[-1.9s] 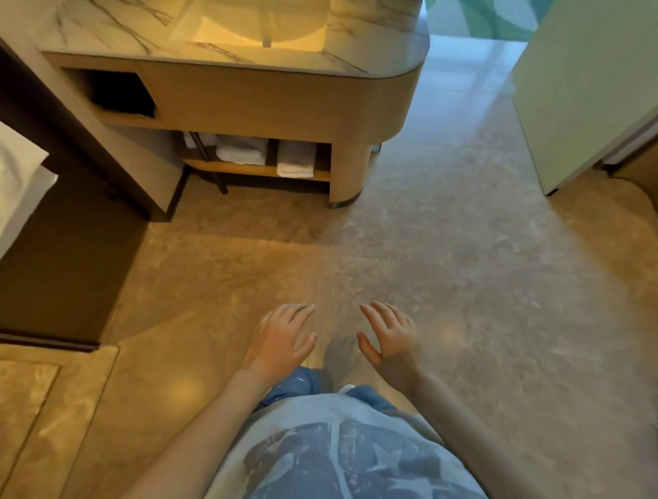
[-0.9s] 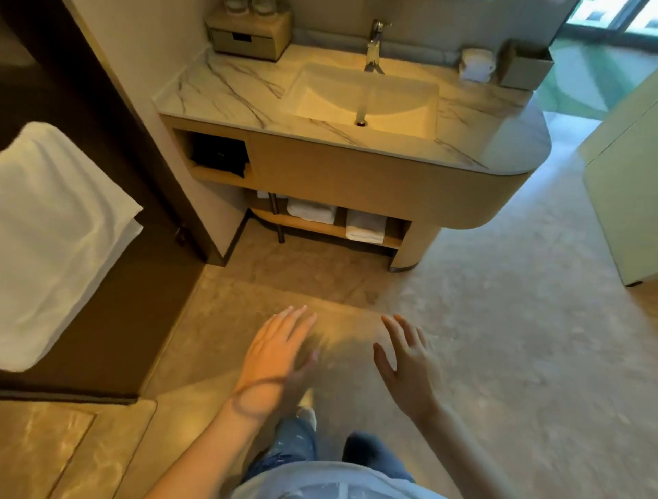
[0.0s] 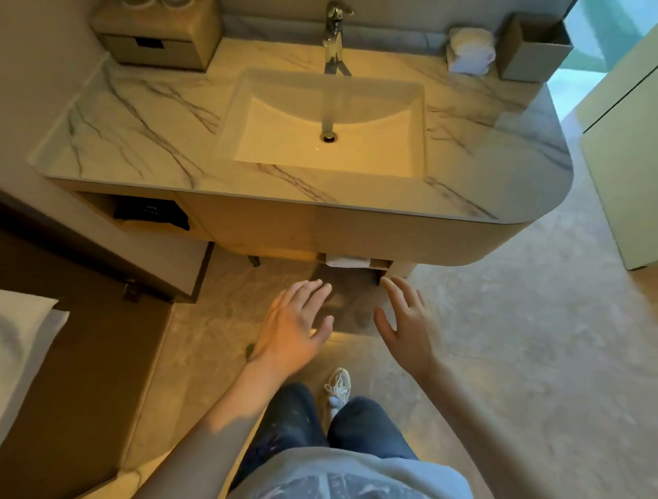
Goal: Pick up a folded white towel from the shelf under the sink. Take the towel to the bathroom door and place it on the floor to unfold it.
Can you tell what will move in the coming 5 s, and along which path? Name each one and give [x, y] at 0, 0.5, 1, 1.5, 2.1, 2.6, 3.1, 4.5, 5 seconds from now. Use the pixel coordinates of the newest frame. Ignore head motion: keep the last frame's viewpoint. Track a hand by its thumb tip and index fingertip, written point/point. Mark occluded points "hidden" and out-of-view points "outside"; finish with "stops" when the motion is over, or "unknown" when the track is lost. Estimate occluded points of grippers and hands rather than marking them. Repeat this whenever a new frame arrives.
white towel: [347, 261] [347, 261] [347, 261] [347, 261] [344, 249] [342, 269] [343, 281] [396, 139] [368, 53]
left hand: [328, 315]/[325, 286] [327, 280]/[329, 261] [334, 290]/[334, 274] [332, 300]/[334, 287] [338, 253]/[336, 245] [336, 276]/[334, 268] [336, 289]/[332, 272] [348, 195]/[327, 113] [333, 121]/[312, 53]
right hand: [378, 306]/[385, 282] [369, 275]/[378, 258] [353, 288]/[358, 276] [347, 295]/[352, 286] [356, 253]/[359, 243] [353, 276]/[356, 267] [354, 290]/[357, 278] [425, 202]/[460, 145] [399, 123]/[414, 69]

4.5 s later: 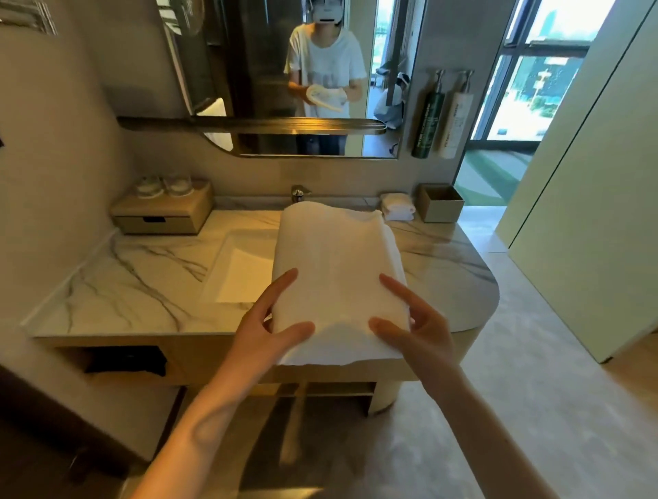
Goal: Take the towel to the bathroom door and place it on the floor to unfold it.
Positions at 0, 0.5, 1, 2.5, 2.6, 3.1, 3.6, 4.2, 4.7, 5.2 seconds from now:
white towel: [337, 283] [320, 221] [400, 276] outside outside hidden hidden hidden hidden hidden
left hand: [313, 322]/[293, 268] [299, 268]/[281, 229] [375, 332]/[331, 314] outside outside unknown
right hand: [371, 320]/[384, 279] [346, 265]/[350, 232] [389, 297]/[371, 264] outside outside unknown

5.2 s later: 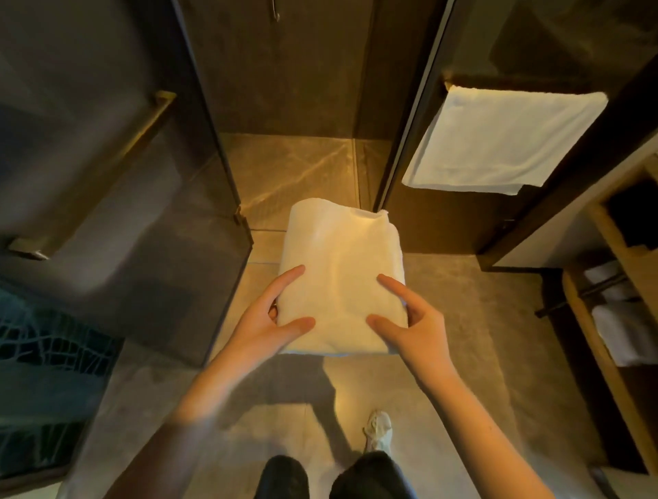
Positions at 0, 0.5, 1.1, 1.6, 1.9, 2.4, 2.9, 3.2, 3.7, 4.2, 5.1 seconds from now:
white towel: [341, 278] [369, 264] [351, 299] [350, 299] [349, 299] [349, 299] [350, 300] [349, 300] [348, 300] [349, 300] [334, 299]
left hand: [312, 320]/[305, 268] [358, 290]/[350, 263] [343, 311]/[341, 296] [347, 305]/[343, 293] [347, 305]/[343, 293] [350, 310]/[347, 296] [358, 313]/[359, 303] [350, 302]/[350, 297] [358, 307]/[361, 300] [351, 300]/[353, 293] [308, 301]/[306, 298]
right hand: [370, 316]/[379, 278] [388, 285]/[388, 267] [360, 311]/[362, 301] [351, 304]/[354, 293] [350, 303]/[353, 293] [361, 304]/[362, 295] [372, 310]/[373, 301] [358, 310]/[362, 300] [361, 320]/[365, 309] [360, 318]/[365, 308] [351, 313]/[356, 302]

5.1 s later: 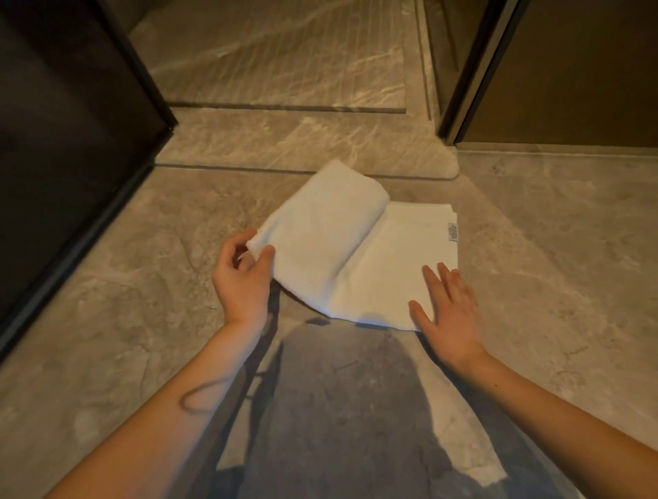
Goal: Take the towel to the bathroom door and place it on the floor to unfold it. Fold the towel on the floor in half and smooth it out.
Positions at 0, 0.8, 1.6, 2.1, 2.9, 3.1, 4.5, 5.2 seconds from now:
white towel: [360, 252] [341, 261] [341, 266] [326, 294] [207, 278] [206, 278] [200, 277] [195, 289]
left hand: [270, 249]/[259, 237] [328, 274]/[333, 246] [312, 294]/[316, 262] [305, 301]/[317, 271] [190, 290]/[191, 260] [187, 290]/[190, 261] [103, 337]/[115, 300] [131, 329]/[162, 288]
right hand: [414, 300]/[429, 268] [372, 282]/[376, 251] [374, 279]/[368, 246] [340, 297]/[354, 261] [219, 270]/[222, 237] [211, 275]/[220, 242] [212, 277]/[222, 243] [185, 237]/[182, 207]

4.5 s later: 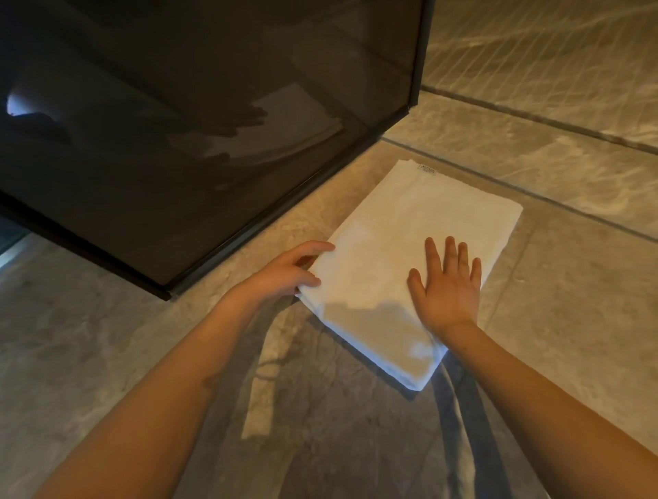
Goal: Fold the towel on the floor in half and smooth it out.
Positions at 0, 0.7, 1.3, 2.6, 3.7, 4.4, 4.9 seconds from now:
white towel: [410, 265] [410, 277] [471, 286] [511, 331] [480, 370] [441, 327] [437, 327]
left hand: [318, 281]/[335, 253] [356, 290]/[396, 266] [503, 328]/[559, 310] [583, 396]/[604, 358] [484, 339]/[496, 306] [439, 288]/[440, 256] [439, 287]/[439, 256]
right hand: [415, 269]/[434, 240] [414, 221]/[417, 191] [622, 276]/[592, 207] [622, 392]/[655, 358] [513, 341]/[518, 296] [462, 282]/[452, 245] [465, 326]/[467, 289]

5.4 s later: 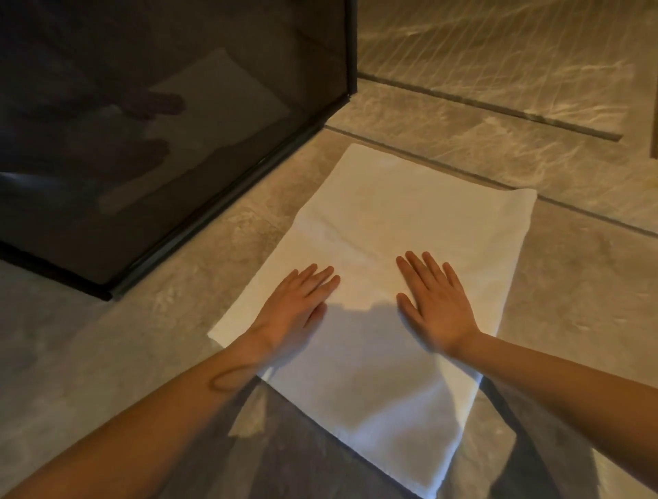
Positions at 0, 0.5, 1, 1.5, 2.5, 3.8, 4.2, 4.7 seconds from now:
white towel: [382, 295] [389, 294] [383, 293] [388, 296] [387, 310] [501, 345] [481, 337] [573, 343]
left hand: [326, 301]/[338, 275] [248, 316]/[245, 288] [244, 310]/[248, 291] [269, 308]/[297, 286] [378, 314]/[415, 290] outside outside [642, 464]/[598, 391]
right hand: [402, 294]/[403, 259] [313, 311]/[302, 280] [313, 312]/[303, 281] [283, 241]/[279, 230] [441, 248]/[442, 187] outside outside outside

